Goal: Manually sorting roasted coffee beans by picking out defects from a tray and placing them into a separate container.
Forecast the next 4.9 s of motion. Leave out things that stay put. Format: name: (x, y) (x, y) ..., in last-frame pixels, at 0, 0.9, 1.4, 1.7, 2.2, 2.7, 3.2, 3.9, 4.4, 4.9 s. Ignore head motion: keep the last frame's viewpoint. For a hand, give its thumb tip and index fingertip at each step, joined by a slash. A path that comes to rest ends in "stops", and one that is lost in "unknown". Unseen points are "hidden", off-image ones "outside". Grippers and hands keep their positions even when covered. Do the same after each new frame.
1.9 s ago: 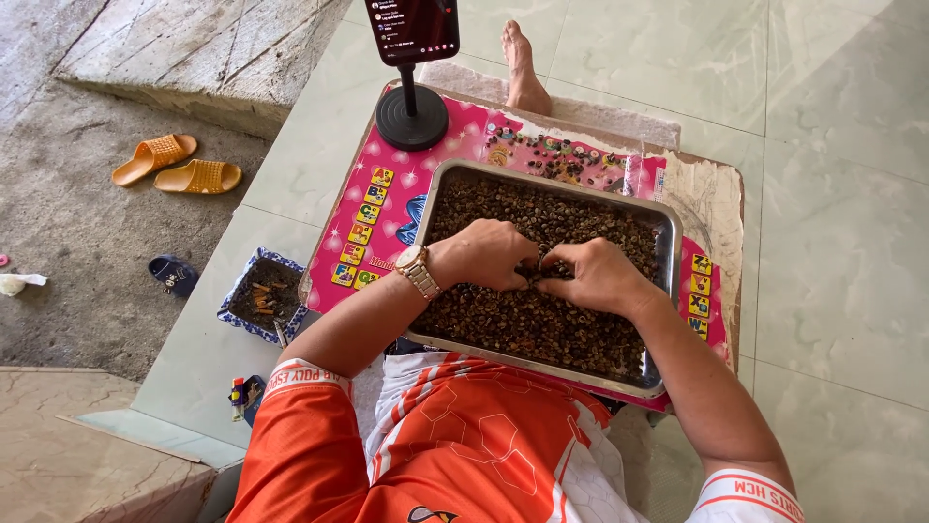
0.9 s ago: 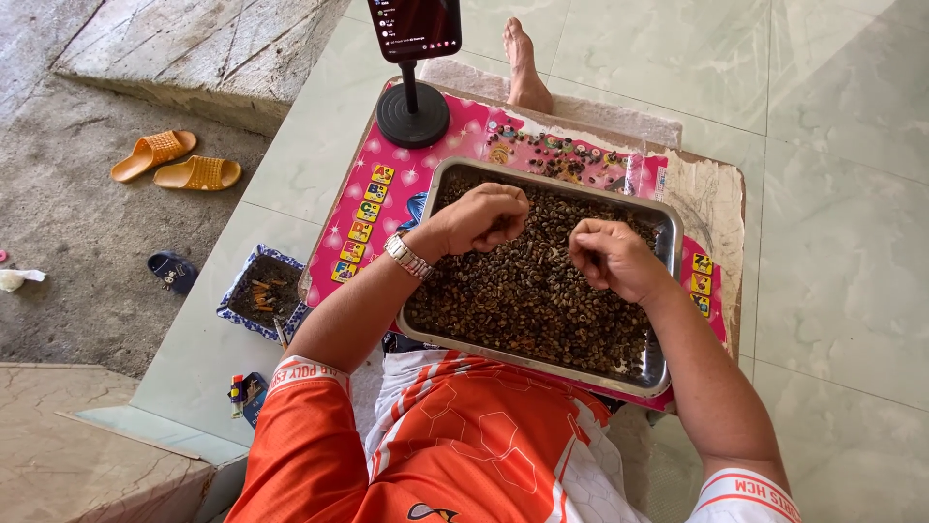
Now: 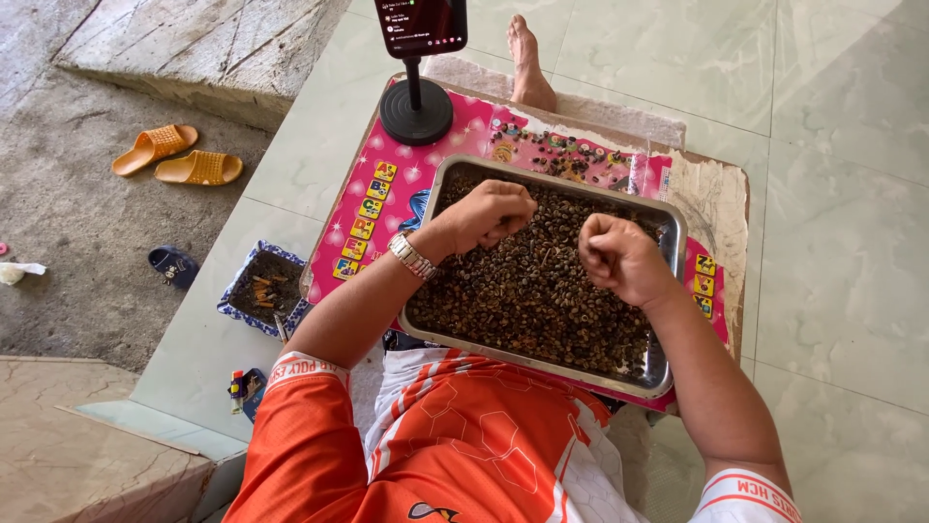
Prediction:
left hand: (527, 205)/(523, 217) (536, 250)/(528, 249) (544, 193)/(527, 204) (519, 250)/(524, 239) (526, 194)/(522, 199) (514, 282)/(504, 282) (513, 284)/(519, 268) (510, 197)/(520, 198) (514, 279)/(512, 271) (524, 179)/(512, 194)
right hand: (593, 240)/(587, 242) (552, 267)/(553, 263) (554, 270)/(555, 246) (554, 263)/(557, 260) (572, 221)/(579, 243) (543, 287)/(549, 286) (573, 247)/(564, 254) (558, 244)/(560, 263) (542, 293)/(544, 277) (583, 253)/(579, 251)

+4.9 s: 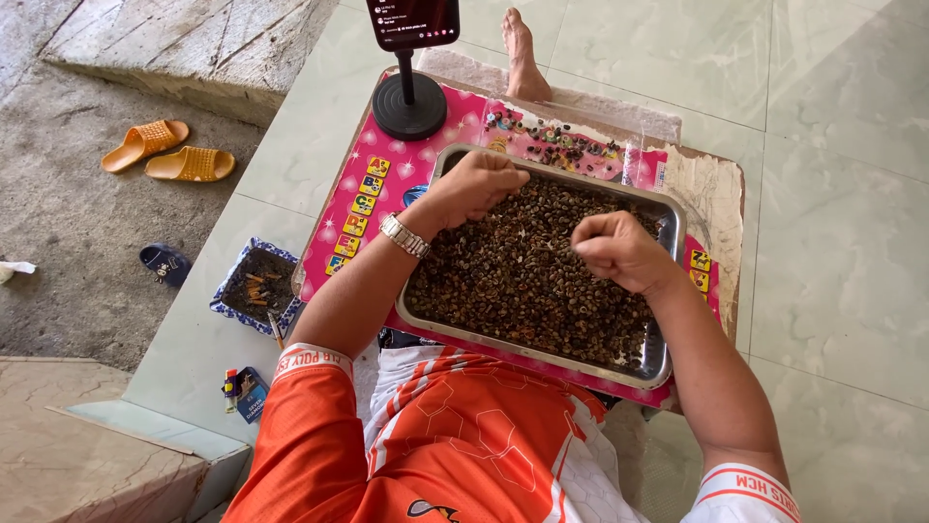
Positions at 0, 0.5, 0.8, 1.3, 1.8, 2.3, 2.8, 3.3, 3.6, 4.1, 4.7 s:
left hand: (521, 175)/(509, 190) (510, 230)/(504, 233) (514, 192)/(506, 199) (523, 260)/(525, 244) (522, 261)/(518, 251) (525, 254)/(509, 248) (558, 89)/(515, 26) (513, 169)/(517, 159) (232, 266)/(231, 264) (256, 319)/(247, 337) (271, 323)/(267, 339)
right hand: (581, 249)/(576, 247) (557, 246)/(556, 240) (557, 244)/(556, 236) (547, 269)/(549, 267) (607, 202)/(596, 218) (655, 83)/(605, 118) (567, 201)/(569, 187) (579, 207)/(585, 194) (563, 237)/(566, 221) (554, 253)/(560, 234) (558, 251)/(563, 236)

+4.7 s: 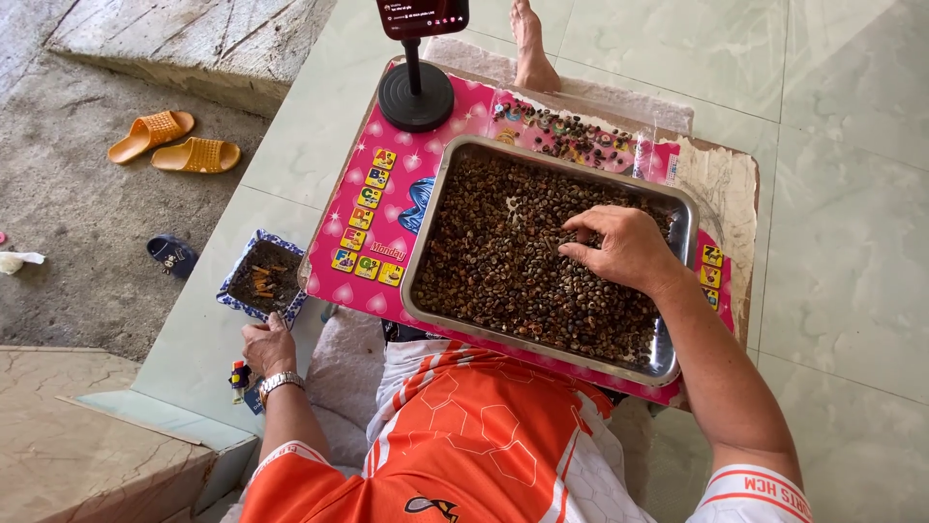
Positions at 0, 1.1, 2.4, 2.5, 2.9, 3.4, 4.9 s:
left hand: (273, 314)/(269, 329) (258, 306)/(257, 303) (491, 502)/outside (511, 522)/outside (546, 268)/(558, 280) (543, 260)/(545, 261) (528, 227)/(530, 230)
right hand: (564, 246)/(569, 230) (569, 249)/(571, 235) (571, 260)/(577, 244) (572, 260)/(578, 244) (566, 266)/(575, 243) (566, 269)/(564, 267) (561, 264)/(569, 249)

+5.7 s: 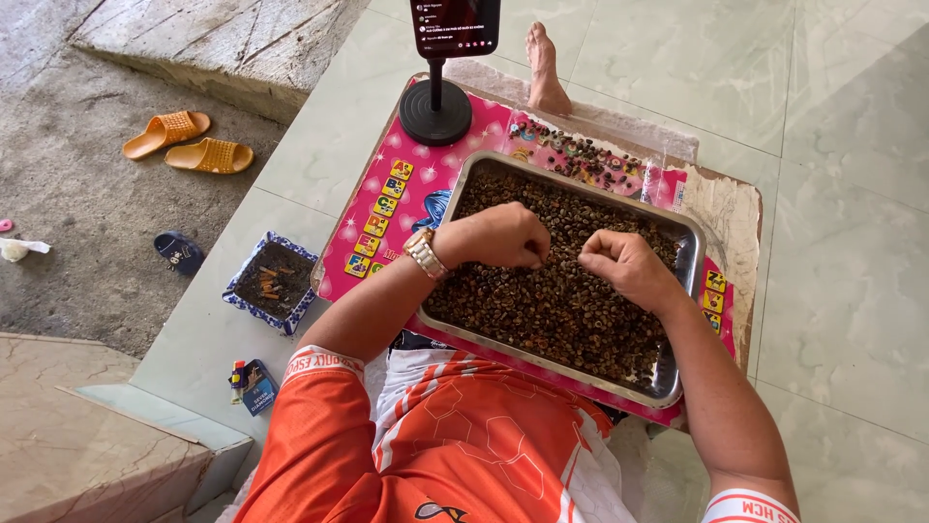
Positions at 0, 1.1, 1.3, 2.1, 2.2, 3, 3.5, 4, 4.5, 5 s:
left hand: (536, 269)/(541, 264) (543, 248)/(550, 236) (549, 247)/(550, 241) (313, 461)/outside (330, 448)/(288, 506) (160, 365)/(152, 350) (285, 321)/(282, 318) (290, 334)/(285, 334) (280, 327)/(258, 329) (512, 265)/(497, 253)
right hand: (582, 257)/(585, 266) (611, 268)/(619, 267) (608, 264)/(618, 265) (599, 276)/(585, 261) (600, 275)/(586, 259) (596, 269)/(585, 260) (604, 261)/(594, 255) (604, 261)/(594, 257) (622, 245)/(613, 248) (576, 275)/(574, 263)

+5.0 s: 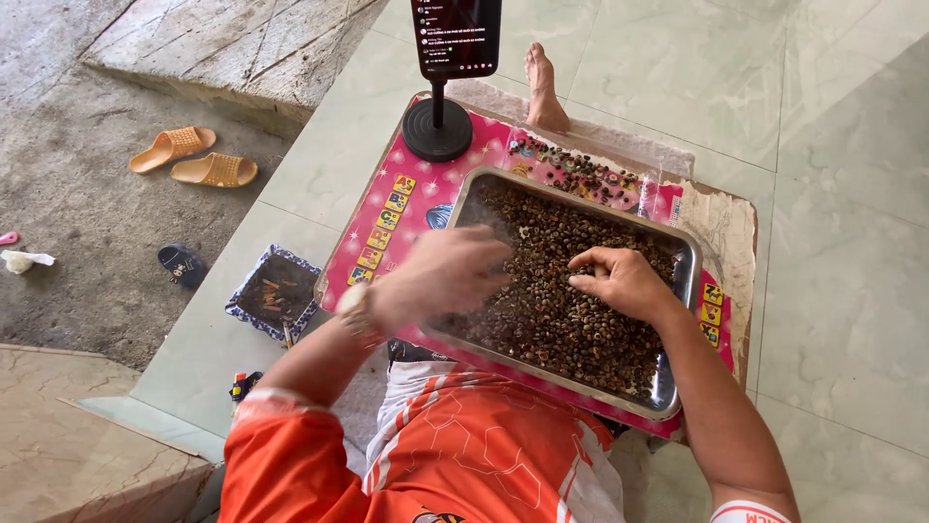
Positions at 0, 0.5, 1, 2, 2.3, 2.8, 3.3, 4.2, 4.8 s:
left hand: (512, 276)/(498, 264) (534, 275)/(521, 283) (544, 257)/(550, 254) (534, 246)/(527, 252) (542, 244)/(536, 254) (543, 276)/(531, 281) (542, 233)/(547, 240) (544, 274)/(531, 271) (534, 284)/(537, 264)
right hand: (575, 286)/(573, 273) (568, 303)/(565, 285) (564, 305)/(564, 288) (568, 299)/(567, 282) (567, 295)/(568, 276) (571, 295)/(568, 284) (600, 254)/(599, 267) (558, 291)/(564, 289) (557, 290)/(561, 267)

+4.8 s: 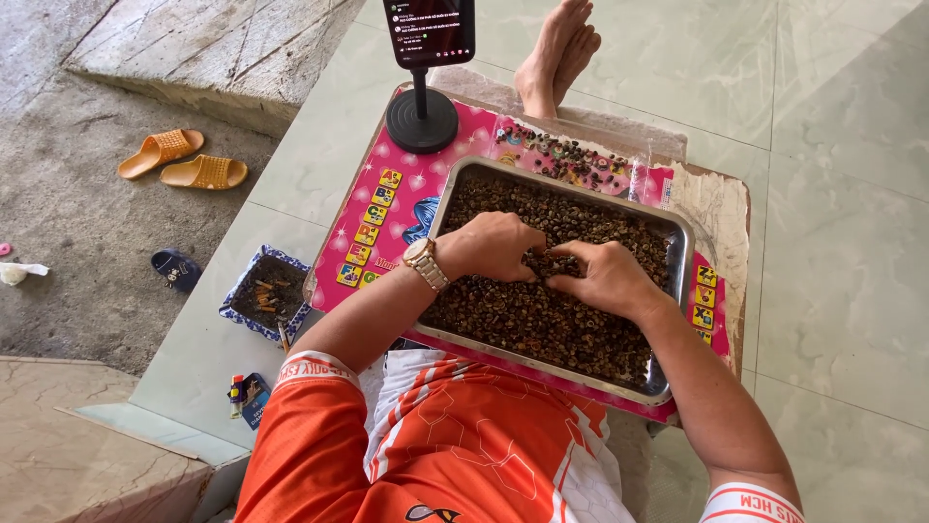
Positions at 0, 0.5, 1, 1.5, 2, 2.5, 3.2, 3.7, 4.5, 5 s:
left hand: (528, 277)/(531, 256) (544, 243)/(541, 247) (538, 249)/(532, 245) (525, 257)/(524, 248) (522, 261)/(509, 252) (537, 241)/(516, 251) (525, 273)/(512, 266) (525, 242)/(523, 241) (521, 257)/(510, 256) (526, 281)/(514, 275)
right hand: (551, 281)/(554, 258) (560, 267)/(561, 269) (569, 251)/(575, 265) (561, 280)/(562, 271) (573, 241)/(584, 269) (553, 277)/(557, 268) (553, 289)/(552, 277) (554, 276)/(552, 271) (554, 282)/(560, 276) (552, 291)/(557, 285)

